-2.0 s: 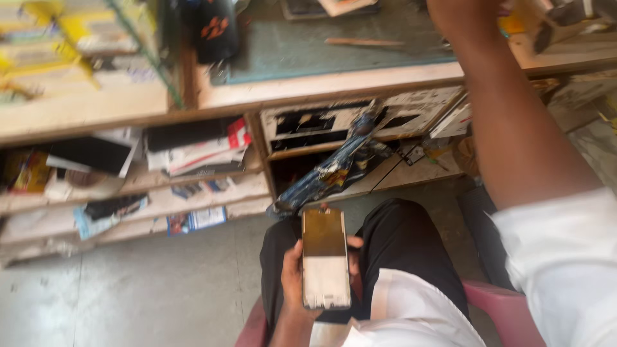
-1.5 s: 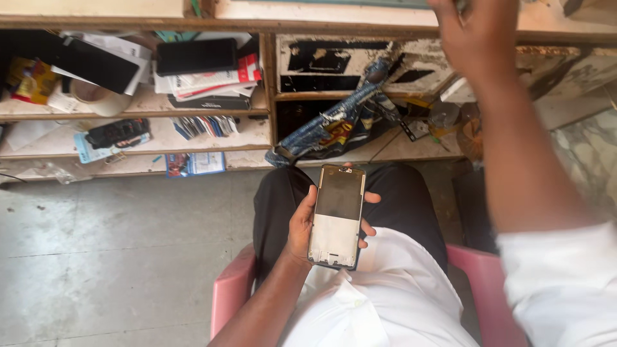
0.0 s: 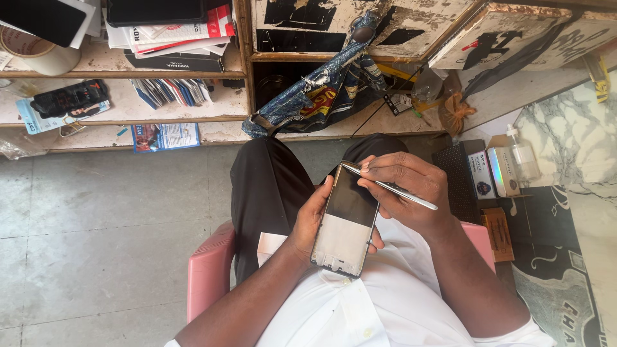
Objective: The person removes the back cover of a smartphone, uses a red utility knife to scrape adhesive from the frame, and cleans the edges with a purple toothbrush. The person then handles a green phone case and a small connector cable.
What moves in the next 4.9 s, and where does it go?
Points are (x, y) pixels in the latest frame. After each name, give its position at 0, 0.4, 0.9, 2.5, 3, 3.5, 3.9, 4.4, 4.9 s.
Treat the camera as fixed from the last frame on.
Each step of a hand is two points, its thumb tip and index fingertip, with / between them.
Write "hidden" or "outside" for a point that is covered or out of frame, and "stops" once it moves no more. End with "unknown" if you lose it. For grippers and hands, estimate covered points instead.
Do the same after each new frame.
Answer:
black and silver smartphone frame: (347, 222) (347, 220) (344, 217) (328, 210) (330, 207) (339, 207) (340, 207) (348, 212) (351, 217)
silver metal tweezers: (390, 188) (390, 186) (388, 184) hidden outside outside hidden hidden hidden
red utility knife: hidden hidden hidden hidden outside (428, 136) (415, 158) (406, 166) (394, 161)
left hand: (328, 176)/(376, 192) (327, 174)/(376, 189) (326, 173)/(374, 190) (307, 168)/(345, 150) (306, 166)/(346, 148) (308, 166)/(350, 149) (310, 169)/(354, 160) (321, 171)/(373, 189) (330, 174)/(372, 195)

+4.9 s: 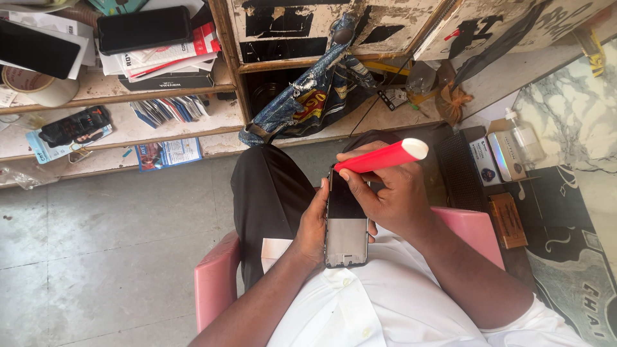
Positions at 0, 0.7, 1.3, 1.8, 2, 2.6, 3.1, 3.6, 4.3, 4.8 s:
black and silver smartphone frame: (347, 218) (347, 219) (346, 220) (347, 220) (346, 219) (347, 219) (343, 216) (339, 206) (337, 205) (344, 217)
red utility knife: (379, 158) (380, 154) (375, 156) (372, 152) (370, 148) (374, 152) (391, 146) (358, 190) (347, 202) (367, 150)
left hand: (321, 178)/(366, 193) (320, 177)/(370, 196) (318, 179)/(370, 199) (319, 179)/(368, 199) (318, 178)/(368, 198) (320, 179)/(370, 199) (316, 177)/(366, 189) (316, 171)/(350, 158) (317, 171)/(353, 158) (321, 178)/(362, 187)
right hand: (343, 172)/(342, 157) (345, 170)/(344, 156) (343, 171)/(342, 159) (341, 171)/(338, 159) (341, 174)/(338, 162) (343, 173)/(341, 160) (350, 178)/(347, 166) (327, 230)/(323, 213) (319, 243)/(316, 227) (336, 187)/(335, 175)

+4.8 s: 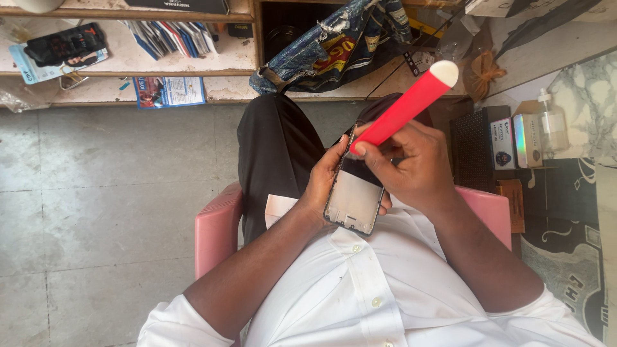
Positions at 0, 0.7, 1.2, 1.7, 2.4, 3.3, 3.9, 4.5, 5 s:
red utility knife: (403, 109) (422, 94) (419, 106) (453, 117) (437, 121) (444, 129) (423, 136) (422, 136) (442, 142)
left hand: (341, 136)/(384, 152) (344, 140)/(389, 170) (341, 142)/(388, 167) (306, 130)/(373, 133) (319, 136)/(369, 132) (309, 145)/(353, 136) (311, 143)/(351, 138) (310, 145)/(350, 139) (310, 144)/(354, 130)
right hand: (361, 146)/(361, 133) (377, 117)/(384, 105) (370, 130)/(372, 113) (393, 127)/(401, 107) (381, 124)/(387, 110) (384, 130)/(396, 112) (369, 137)/(378, 120) (366, 136)/(375, 121) (380, 128)/(395, 120)

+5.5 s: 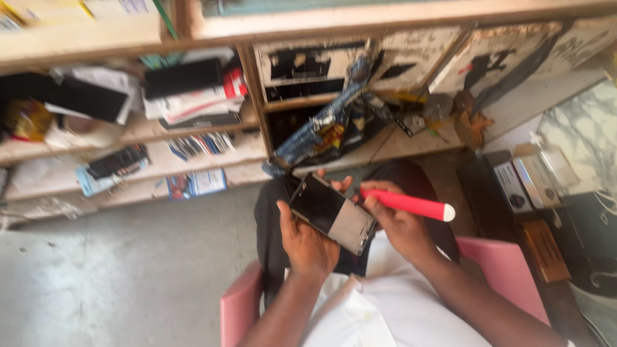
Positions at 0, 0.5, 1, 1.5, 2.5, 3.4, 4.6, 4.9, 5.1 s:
black and silver smartphone frame: (333, 213) (383, 240) (379, 237) (378, 229) (377, 228) (375, 223) (373, 227) (370, 223) (370, 222)
red utility knife: (405, 203) (455, 183) (458, 205) (409, 269) (407, 272) (414, 258) (459, 195) (458, 196) (449, 213)
left hand: (276, 200)/(322, 169) (295, 202)/(382, 191) (349, 206)/(404, 213) (348, 208)/(380, 225) (345, 207)/(381, 222) (341, 211)/(382, 223) (344, 210)/(389, 222) (343, 206)/(386, 212) (344, 207)/(377, 195)
right hand: (368, 202)/(365, 188) (406, 199)/(402, 181) (424, 203)/(409, 167) (366, 270)/(364, 249) (362, 268)/(361, 247) (369, 250)/(371, 232) (418, 182)/(421, 171) (428, 186)/(425, 173) (411, 204)/(415, 184)

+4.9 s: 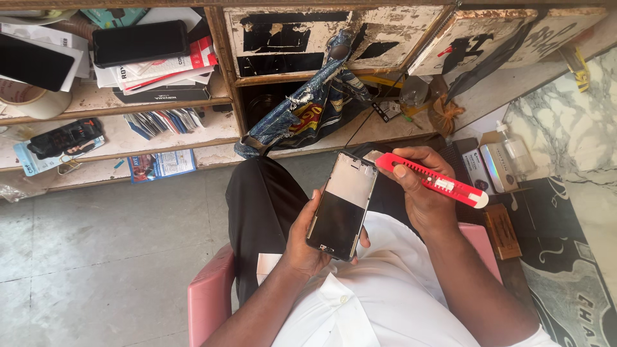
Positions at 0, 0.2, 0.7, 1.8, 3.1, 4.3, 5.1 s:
black and silver smartphone frame: (342, 205) (342, 204) (347, 204) (346, 206) (348, 202) (346, 216) (348, 217)
red utility knife: (429, 178) (420, 195) (374, 240) (399, 196) (375, 263) (403, 224) (429, 197)
left hand: (315, 187)/(359, 195) (316, 188)/(351, 177) (317, 190)/(352, 185) (312, 187)/(360, 194) (314, 184)/(351, 183) (316, 191)/(360, 205) (321, 194)/(356, 186)
right hand: (401, 168)/(399, 155) (384, 187)/(389, 166) (347, 240)/(343, 217) (372, 192)/(366, 180) (343, 262)/(333, 252) (375, 216)/(364, 204) (389, 187)/(392, 172)

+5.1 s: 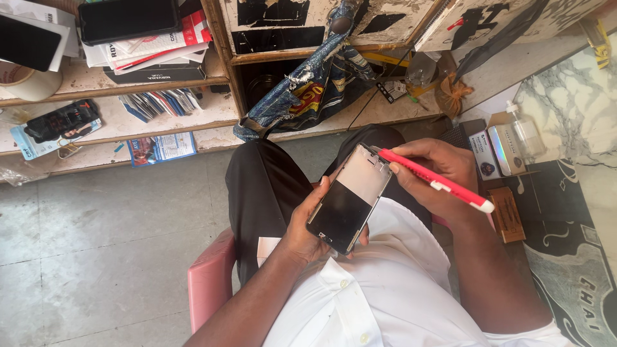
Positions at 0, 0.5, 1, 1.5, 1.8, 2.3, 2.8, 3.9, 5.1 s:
black and silver smartphone frame: (350, 199) (350, 200) (340, 191) (337, 184) (340, 186) (341, 188) stops
red utility knife: (433, 178) (434, 173) (420, 177) (396, 220) (383, 240) (384, 220) (391, 207) (392, 196) (385, 219)
left hand: (322, 175)/(359, 168) (323, 176)/(358, 166) (314, 184)/(362, 173) (310, 173)/(346, 172) (312, 171)/(342, 179) (314, 173)/(346, 186) (311, 169)/(358, 194) (312, 169)/(360, 198) (303, 171)/(356, 187)
right hand: (392, 168)/(396, 153) (393, 161)/(396, 142) (383, 169)/(386, 147) (354, 223)/(353, 201) (337, 240)/(335, 221) (339, 214)/(338, 195) (343, 207)/(341, 193) (350, 184)/(357, 169) (340, 206)/(345, 188)

